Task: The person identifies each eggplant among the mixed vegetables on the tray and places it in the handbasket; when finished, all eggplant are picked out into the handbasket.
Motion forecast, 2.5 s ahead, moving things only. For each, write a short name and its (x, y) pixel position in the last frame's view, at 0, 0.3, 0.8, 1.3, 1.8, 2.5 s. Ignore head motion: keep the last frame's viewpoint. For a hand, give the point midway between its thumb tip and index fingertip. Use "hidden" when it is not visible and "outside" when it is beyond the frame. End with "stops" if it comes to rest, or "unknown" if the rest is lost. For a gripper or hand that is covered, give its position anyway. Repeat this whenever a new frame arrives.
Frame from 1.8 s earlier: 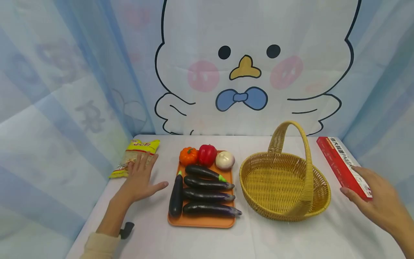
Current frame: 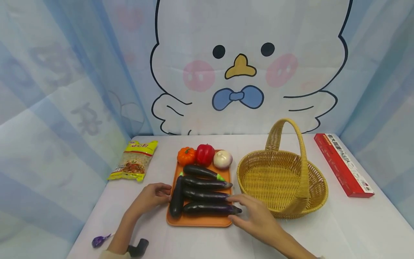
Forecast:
long dark purple eggplant: (211, 209) (211, 208) (210, 209) (211, 209) (211, 208) (219, 208)

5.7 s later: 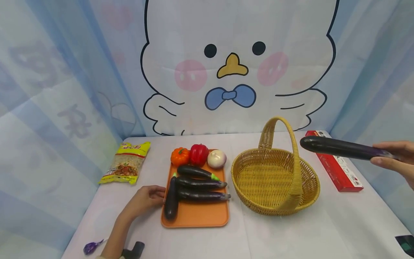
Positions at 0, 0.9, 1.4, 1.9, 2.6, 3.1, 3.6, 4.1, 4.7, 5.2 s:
long dark purple eggplant: (345, 149) (282, 156) (273, 157) (269, 159) (267, 162) (264, 165) (262, 168) stops
right hand: (370, 151) (301, 154) (288, 156) (284, 156) (280, 158) (277, 161) (276, 165) stops

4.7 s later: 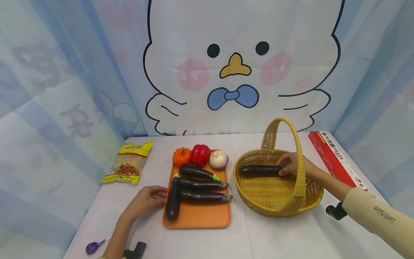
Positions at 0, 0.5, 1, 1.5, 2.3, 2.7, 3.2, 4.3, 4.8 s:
right hand: (278, 169) (277, 169) (278, 168) (283, 160) (323, 157) (332, 173) (308, 199) (227, 200) (216, 201)

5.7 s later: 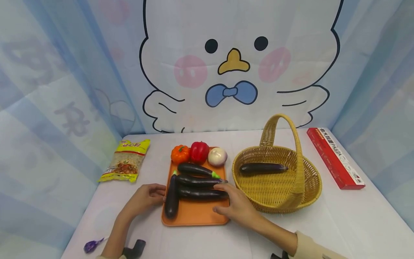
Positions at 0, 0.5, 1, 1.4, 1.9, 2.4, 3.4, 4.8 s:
long dark purple eggplant: (203, 194) (203, 194) (203, 193) (203, 194) (203, 194) (205, 195) (208, 198) (241, 200)
right hand: (215, 196) (216, 195) (216, 195) (216, 194) (215, 195) (216, 195) (219, 199) (259, 199)

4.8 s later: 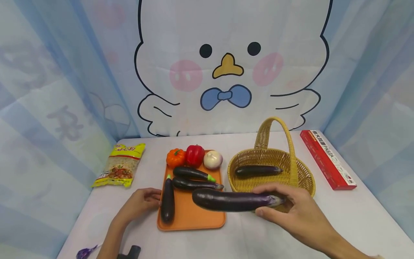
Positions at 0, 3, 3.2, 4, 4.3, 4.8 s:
long dark purple eggplant: (237, 201) hidden hidden (306, 147) (292, 151) (276, 155)

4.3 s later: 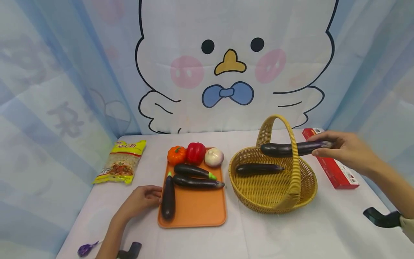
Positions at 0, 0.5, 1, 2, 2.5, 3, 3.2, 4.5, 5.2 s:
long dark purple eggplant: (294, 150) (278, 154) (271, 161) (265, 168) (266, 172) (264, 174) stops
right hand: (311, 148) (294, 151) (285, 157) (278, 163) (277, 167) (276, 171) (276, 172) (273, 176) (273, 175)

